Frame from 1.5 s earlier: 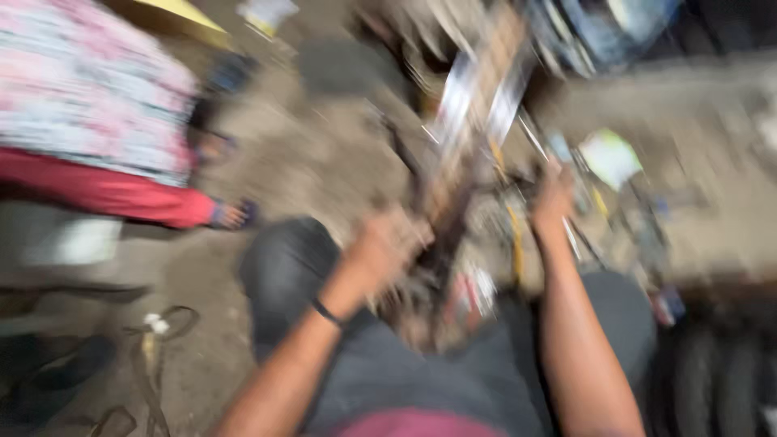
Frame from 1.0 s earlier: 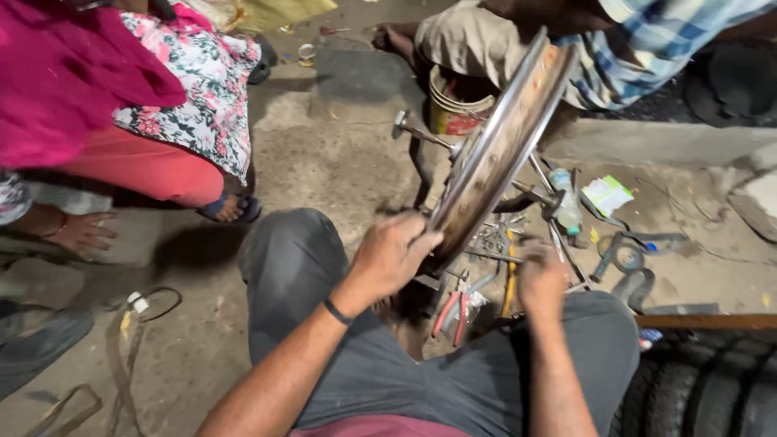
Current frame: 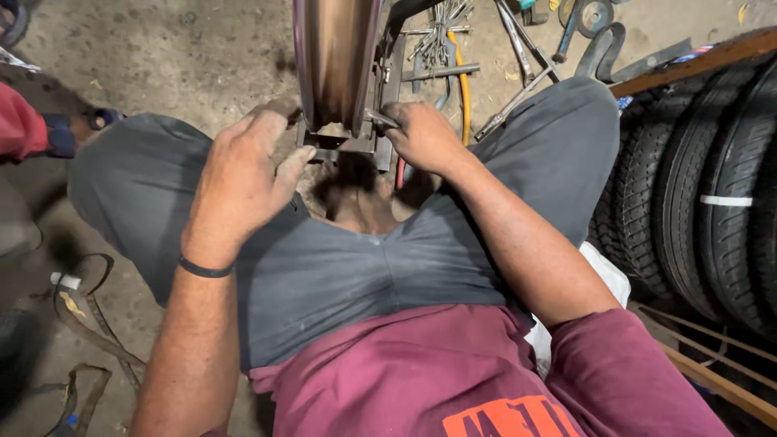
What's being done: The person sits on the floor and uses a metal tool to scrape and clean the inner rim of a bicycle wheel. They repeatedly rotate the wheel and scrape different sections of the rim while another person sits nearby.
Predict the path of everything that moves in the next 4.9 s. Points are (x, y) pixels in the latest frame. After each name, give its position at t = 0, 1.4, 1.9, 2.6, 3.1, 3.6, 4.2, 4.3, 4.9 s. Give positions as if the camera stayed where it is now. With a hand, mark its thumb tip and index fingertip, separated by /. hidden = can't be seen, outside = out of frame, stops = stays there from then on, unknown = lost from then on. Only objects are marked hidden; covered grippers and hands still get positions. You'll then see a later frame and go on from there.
rusty spoked wheel rim: (336, 55) (318, 38) (326, 15) outside outside outside outside outside outside
small thin metal tool: (380, 119) (373, 122) (377, 120) (393, 96) (402, 61) outside outside outside outside
left hand: (306, 156)/(280, 139) (313, 127)/(283, 135) (333, 140)/(335, 111) (343, 105)/(325, 40) (333, 69)/(312, 90) outside outside outside outside
right hand: (391, 134)/(391, 123) (382, 136)/(381, 129) (377, 128)/(391, 128) (375, 105)/(369, 95) outside (415, 20)/(417, 4) outside outside outside

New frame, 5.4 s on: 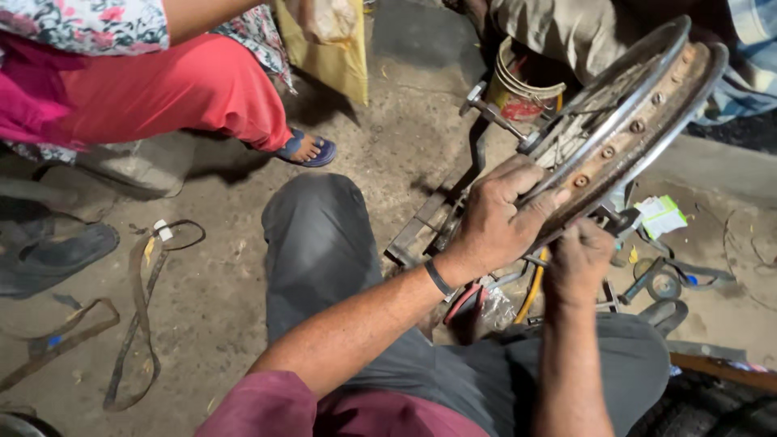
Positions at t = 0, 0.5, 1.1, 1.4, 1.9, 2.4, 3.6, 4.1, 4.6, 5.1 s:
rusty spoked wheel rim: (613, 134) (606, 153) (606, 159) (592, 179) (603, 146) (595, 143) (592, 154) (591, 149) (583, 165) (583, 165)
small thin metal tool: hidden hidden hidden (546, 241) hidden hidden (576, 206) hidden hidden hidden
left hand: (562, 195)/(552, 189) (556, 209)/(550, 195) (544, 216)/(537, 191) (563, 180)/(565, 155) (550, 195)/(544, 179) (560, 193)/(561, 182) (528, 212)/(537, 190) (514, 210)/(512, 195) outside outside
right hand: (561, 212)/(546, 222) (552, 219)/(534, 219) (566, 218)/(571, 201) (545, 249)/(543, 256) (567, 208)/(568, 212) (629, 144)/(608, 160) (602, 199)/(591, 205) (591, 164)/(590, 152) (604, 216)/(592, 221) (569, 255)/(549, 261)

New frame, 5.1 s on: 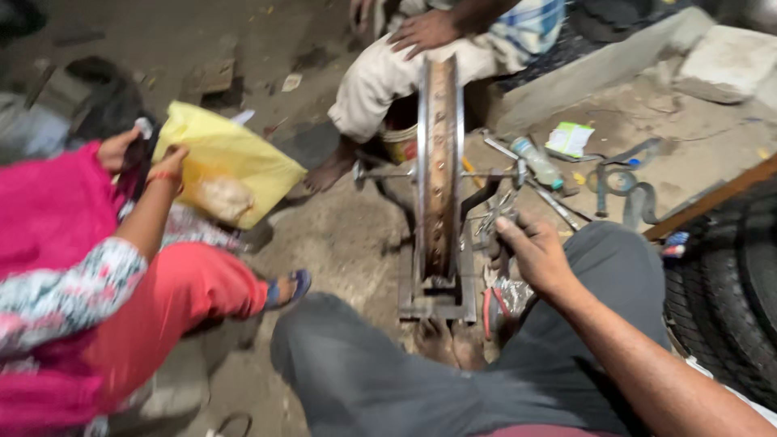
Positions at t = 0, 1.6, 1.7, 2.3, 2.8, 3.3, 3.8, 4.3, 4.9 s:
rusty spoked wheel rim: (439, 170) (439, 170) (439, 170) (447, 143) (440, 140) (466, 80) (462, 82) (447, 138) (444, 154)
metal wheel truing stand: (437, 269) (437, 269) (437, 269) (426, 250) (445, 253) (447, 262) stops
left hand: (157, 133)/(153, 134) (203, 138)/(202, 131) (373, 287)/(346, 250) (460, 257)/(403, 216) (443, 236)/(385, 177) (473, 104)/(436, 84) (483, 96)/(429, 88) (446, 234)/(411, 199) (414, 310)/(380, 269)
right hand: (503, 222)/(496, 236) (590, 88)/(575, 84) (548, 123)/(541, 109) (518, 140)/(506, 156) (514, 160)/(511, 175) (563, 116)/(539, 125) (490, 156)/(500, 162) (497, 159)/(509, 162) (460, 256)/(470, 248)

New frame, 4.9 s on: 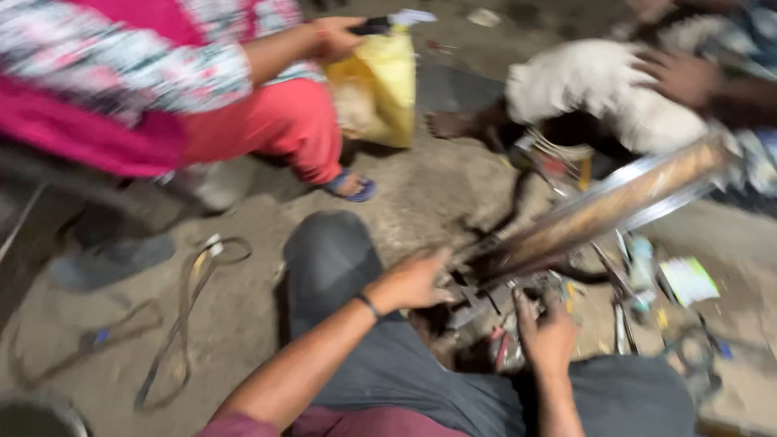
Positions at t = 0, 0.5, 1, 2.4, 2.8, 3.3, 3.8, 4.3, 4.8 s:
rusty spoked wheel rim: (601, 206) (601, 206) (601, 206) (519, 257) (500, 258) (500, 260) (505, 254) (505, 240) (601, 199)
small thin metal tool: hidden (488, 295) (484, 307) hidden (486, 311) (481, 312) (515, 310) (526, 295) (526, 286)
left hand: (449, 298)/(451, 245) (469, 303)/(465, 238) (460, 310)/(451, 253) (522, 295)/(511, 239) (483, 309)/(462, 272) (495, 306)/(475, 271) (487, 282)/(474, 257) (466, 261)/(459, 252) (505, 259)/(499, 255)
right hand: (526, 295)/(538, 297) (486, 299)/(497, 296) (479, 310)/(496, 305) (480, 313)/(493, 303) (479, 313)/(492, 309) (476, 314)/(491, 316) (509, 315)/(519, 312) (552, 308)/(547, 306) (562, 263)/(568, 262)

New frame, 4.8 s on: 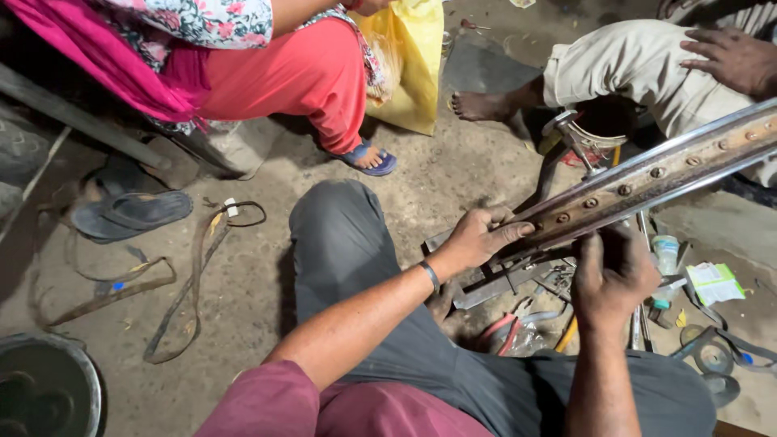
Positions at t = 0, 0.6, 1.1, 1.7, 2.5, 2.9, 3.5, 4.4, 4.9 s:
rusty spoked wheel rim: (631, 182) (638, 184) (633, 182) (644, 179) (643, 182) (559, 213) (650, 180) stops
left hand: (526, 233)/(519, 231) (538, 222)/(529, 220) (531, 225)/(515, 231) (539, 221)/(535, 214) (535, 224)/(529, 212) (525, 232)/(517, 232) (537, 230)/(536, 219) (555, 219)/(549, 212) (565, 214)/(546, 214)
right hand: (586, 239)/(592, 238) (541, 254)/(548, 270) (557, 258)/(551, 272) (547, 254)/(555, 246) (549, 248)/(557, 236) (559, 284)/(581, 281) (544, 260)/(555, 254) (541, 259)/(555, 265) (528, 241)/(528, 235)

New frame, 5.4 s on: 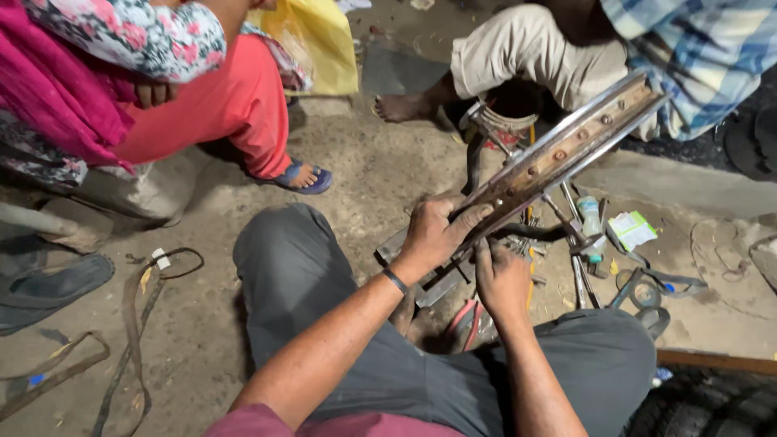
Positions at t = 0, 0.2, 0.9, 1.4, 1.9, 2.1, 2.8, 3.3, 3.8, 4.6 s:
rusty spoked wheel rim: (559, 155) (562, 153) (558, 155) (557, 158) (565, 153) (564, 151) (531, 162) (549, 156) stops
small thin metal tool: (501, 244) (503, 242) hidden hidden hidden hidden (511, 228) (523, 221) (527, 217) (528, 237)
left hand: (486, 212)/(479, 203) (488, 205)/(482, 199) (479, 210)/(481, 203) (496, 205)/(501, 197) (507, 196)/(507, 188) (504, 196)/(505, 188) (463, 213)/(469, 207) (468, 215)/(471, 200) (473, 214)/(472, 201) (476, 208)/(472, 208)
right hand: (480, 243)/(487, 252) (501, 251)/(506, 247) (499, 232)/(503, 231) (559, 182)/(547, 198) (469, 244)/(504, 223) (467, 243)/(489, 234) (499, 238)/(506, 228) (507, 220)/(506, 214) (508, 218)/(511, 218) (509, 230)/(516, 228)

